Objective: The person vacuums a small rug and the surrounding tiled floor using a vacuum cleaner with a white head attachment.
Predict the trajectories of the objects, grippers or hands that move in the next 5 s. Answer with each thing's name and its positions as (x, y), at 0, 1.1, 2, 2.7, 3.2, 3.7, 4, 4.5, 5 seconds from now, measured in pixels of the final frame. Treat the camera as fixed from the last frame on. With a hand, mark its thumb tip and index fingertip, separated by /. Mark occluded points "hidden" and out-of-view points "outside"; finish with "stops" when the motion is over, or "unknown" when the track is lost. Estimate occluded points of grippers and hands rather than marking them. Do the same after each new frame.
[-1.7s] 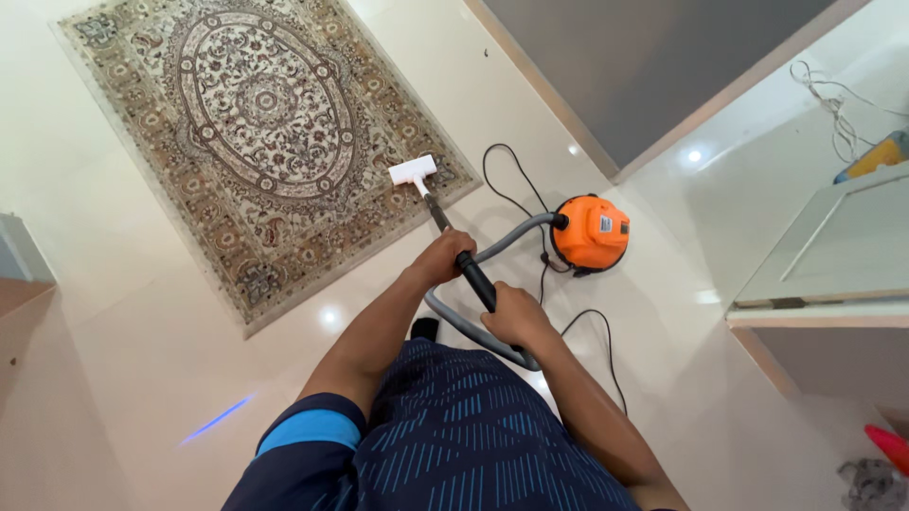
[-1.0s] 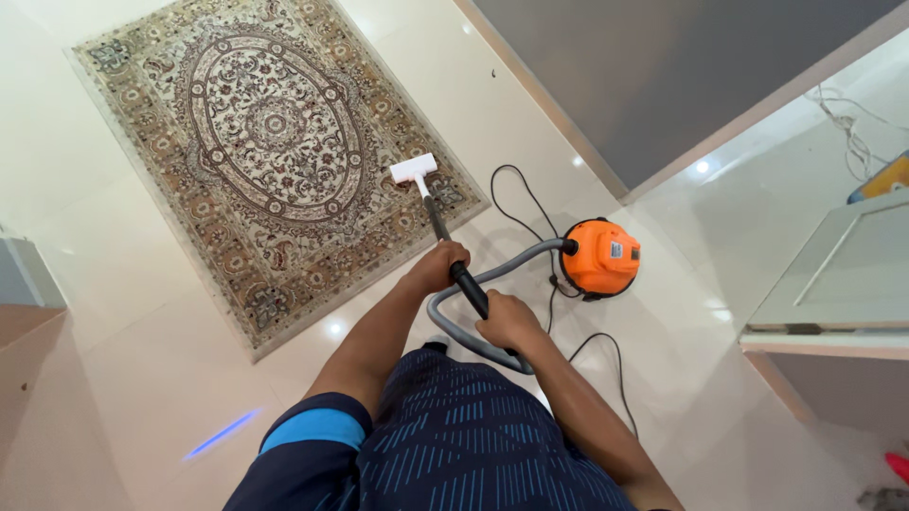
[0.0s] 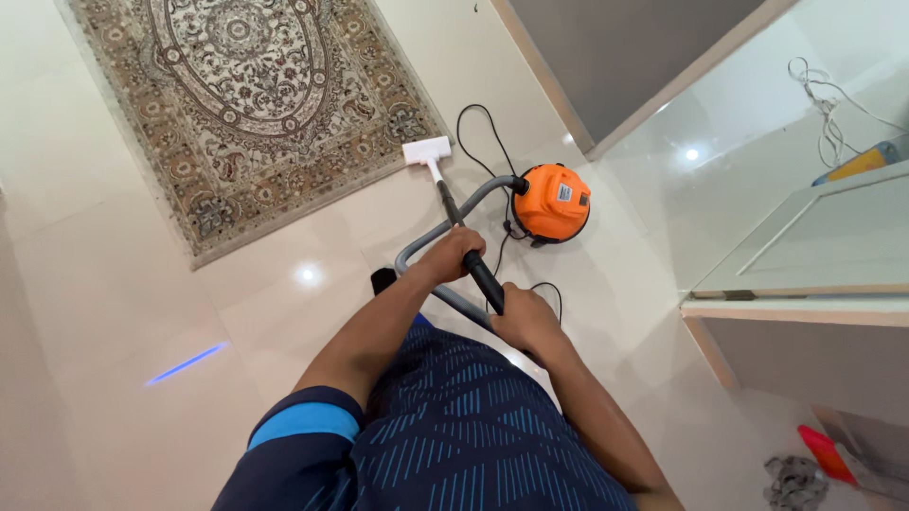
vacuum wand with white head and grey hose: (454, 216) (438, 172) (427, 181) (484, 271) (497, 305) (483, 305) (477, 300) (472, 294) (483, 316)
left hand: (475, 263)/(475, 255) (456, 215)/(455, 211) (447, 225)/(448, 217) (507, 308)/(506, 303) (519, 331)/(519, 328) (504, 334)/(503, 331) (497, 331)/(497, 327) (492, 323)/(490, 321) (509, 341)/(507, 342)
right hand: (497, 317)/(506, 304) (473, 263)/(483, 252) (476, 271)/(482, 257) (559, 365)/(560, 348) (587, 395)/(589, 375) (568, 396)/(569, 379) (561, 388)/(560, 371) (553, 378)/(551, 364) (579, 395)/(575, 378)

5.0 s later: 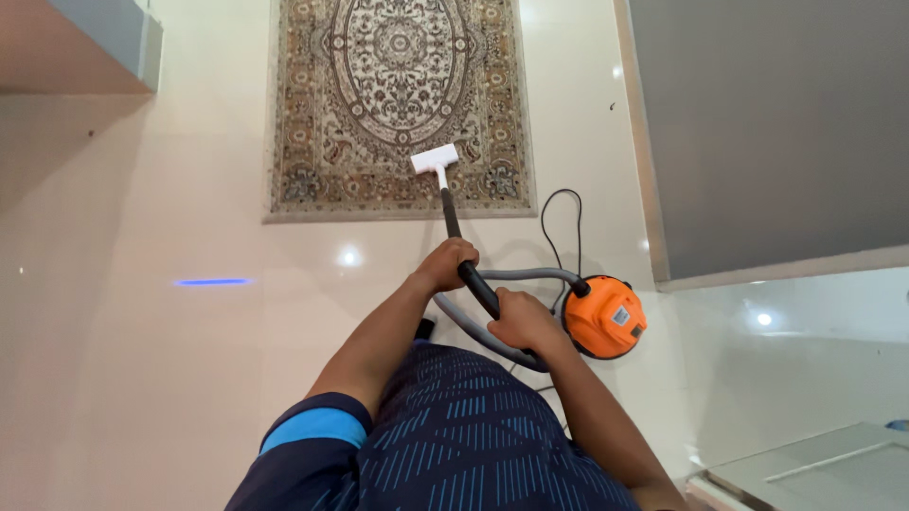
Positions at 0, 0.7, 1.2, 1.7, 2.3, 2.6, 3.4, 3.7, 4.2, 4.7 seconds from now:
vacuum wand with white head and grey hose: (453, 227) (491, 302) (486, 310) (463, 297) (442, 276) (443, 278) (512, 376) (520, 390) (505, 376) (439, 319)
left hand: (468, 271)/(465, 268) (514, 340)/(510, 338) (514, 339)/(511, 339) (491, 325)/(485, 326) (465, 306)/(463, 307) (469, 309)/(467, 310) (545, 391)/(544, 393) (552, 402)/(550, 403) (543, 385)/(540, 385) (476, 337)/(473, 337)
right hand: (497, 323)/(503, 312) (562, 404)/(565, 388) (563, 415)/(568, 398) (534, 395)/(534, 377) (508, 373)/(511, 353) (516, 375)/(517, 358) (624, 469)/(622, 451) (632, 484)/(630, 464) (618, 460)/(611, 439) (532, 402)/(535, 384)

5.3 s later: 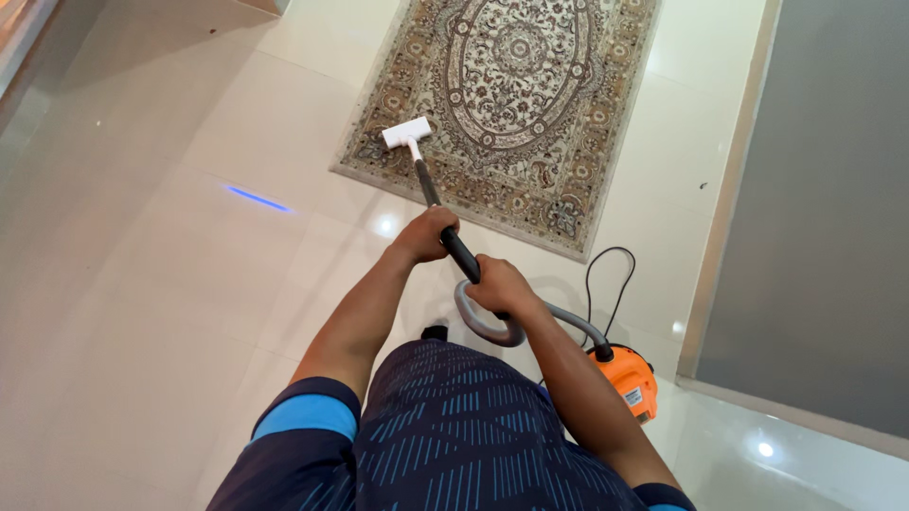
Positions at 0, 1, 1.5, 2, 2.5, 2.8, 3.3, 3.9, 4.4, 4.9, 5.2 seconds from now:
vacuum wand with white head and grey hose: (433, 199) (487, 327) (494, 340) (469, 307) (428, 250) (409, 227) (393, 224) (378, 229) (364, 225) (349, 202) (321, 175)
left hand: (450, 241)/(451, 233) (521, 359)/(515, 355) (523, 366)/(519, 361) (491, 336)/(493, 333) (450, 286)/(450, 280) (431, 266)/(432, 260) (419, 265)/(419, 261) (408, 271)/(408, 269) (399, 260)/(399, 261) (381, 239)/(380, 240) (354, 216)/(353, 217)
right hand: (471, 289)/(478, 276) (571, 423)/(574, 410) (581, 436)/(583, 418) (544, 403)/(546, 387) (493, 340)/(498, 326) (468, 317)/(472, 303) (448, 316)/(454, 304) (427, 327)/(432, 315) (412, 321)/(417, 306) (387, 297)/(399, 289) (355, 271)/(368, 265)

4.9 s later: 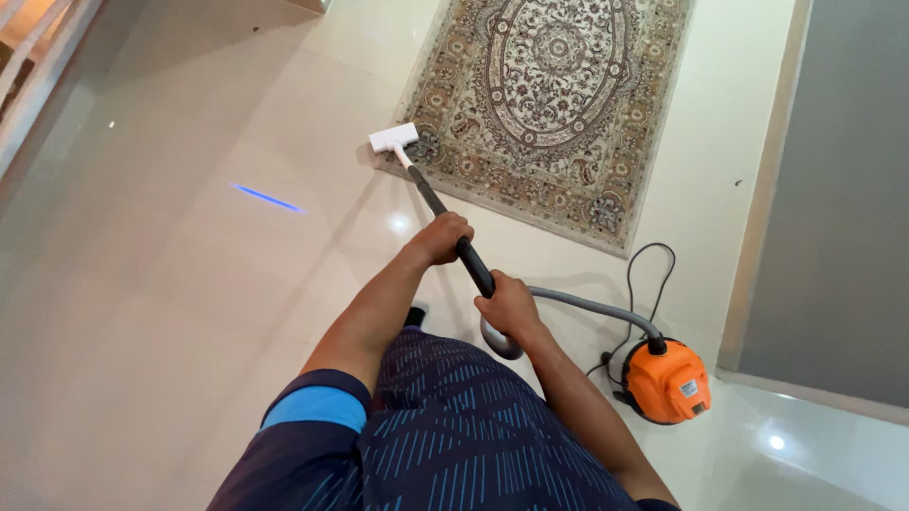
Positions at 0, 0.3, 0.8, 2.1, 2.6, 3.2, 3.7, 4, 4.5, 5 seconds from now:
vacuum wand with white head and grey hose: (438, 207) (412, 182) (385, 175) (351, 163) (352, 109) (351, 102) (364, 133) (358, 148) (361, 128) (394, 54)
left hand: (461, 244)/(461, 244) (436, 221)/(436, 223) (407, 218)/(406, 219) (370, 209)/(369, 208) (359, 156)/(361, 152) (357, 149)/(361, 145) (375, 183)/(377, 179) (368, 198)/(368, 192) (371, 182)/(368, 174) (402, 107)/(403, 101)
right hand: (480, 299)/(490, 291) (450, 274)/(461, 268) (416, 270)/(427, 261) (354, 257)/(368, 255) (341, 191)/(358, 188) (339, 180)/(355, 179) (353, 220)/(369, 219) (347, 238)/(363, 233) (355, 220)/(368, 214) (386, 127)/(396, 128)

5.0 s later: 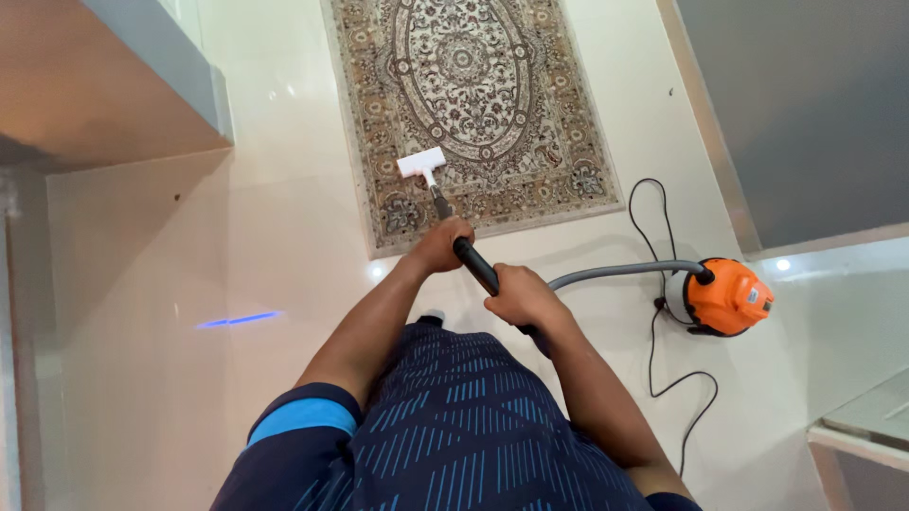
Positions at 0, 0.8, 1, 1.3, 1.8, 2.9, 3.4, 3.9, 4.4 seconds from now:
vacuum wand with white head and grey hose: (445, 213) (437, 166) (444, 169) (463, 180) (478, 194) (462, 111) (462, 123) (504, 164) (519, 189)
left hand: (464, 249)/(465, 245) (457, 211)/(455, 207) (463, 216)/(461, 209) (481, 226)/(482, 220) (498, 234)/(498, 229) (473, 161)/(475, 152) (476, 172)/(476, 166) (519, 213)/(519, 208) (537, 237)/(535, 230)
right hand: (495, 300)/(500, 291) (479, 250)/(485, 241) (483, 254)/(491, 245) (499, 266)/(509, 258) (519, 280)/(530, 266) (488, 190)/(498, 181) (494, 203)/(502, 194) (542, 248)/(549, 241) (569, 277)/(574, 268)

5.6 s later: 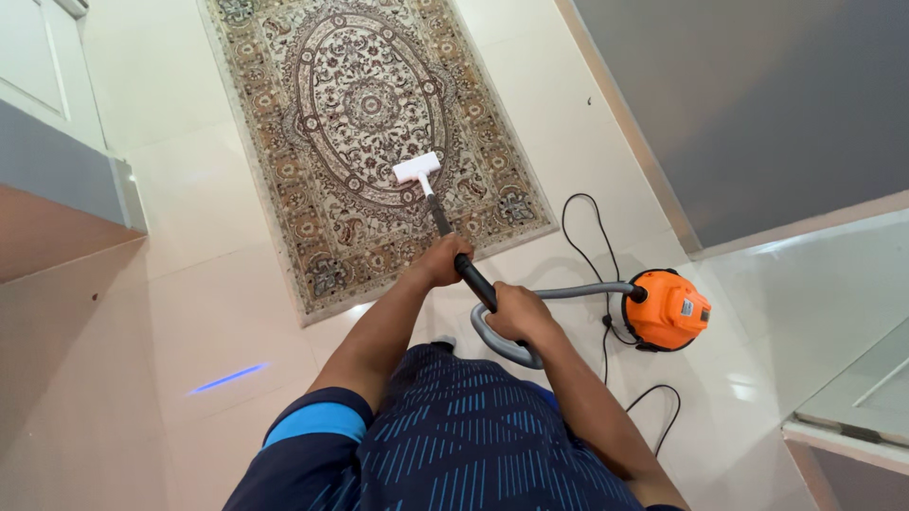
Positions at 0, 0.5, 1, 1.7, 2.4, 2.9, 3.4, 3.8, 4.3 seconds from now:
vacuum wand with white head and grey hose: (443, 226) (461, 242) (513, 285) (501, 266) (471, 212) (476, 222) (510, 259) (514, 260) (497, 233)
left hand: (461, 268)/(462, 263) (483, 283)/(483, 276) (540, 322)/(539, 318) (518, 308)/(519, 302) (488, 256)/(489, 249) (497, 263)/(498, 259) (532, 301)/(532, 297) (530, 303)/(532, 299) (513, 277)/(513, 272)
right hand: (491, 317)/(498, 305) (521, 332)/(524, 320) (587, 384)/(591, 370) (562, 365)/(566, 353) (522, 306)/(528, 295) (534, 315)/(538, 305) (566, 366)/(573, 353) (558, 370)/(567, 356) (537, 332)/(544, 319)

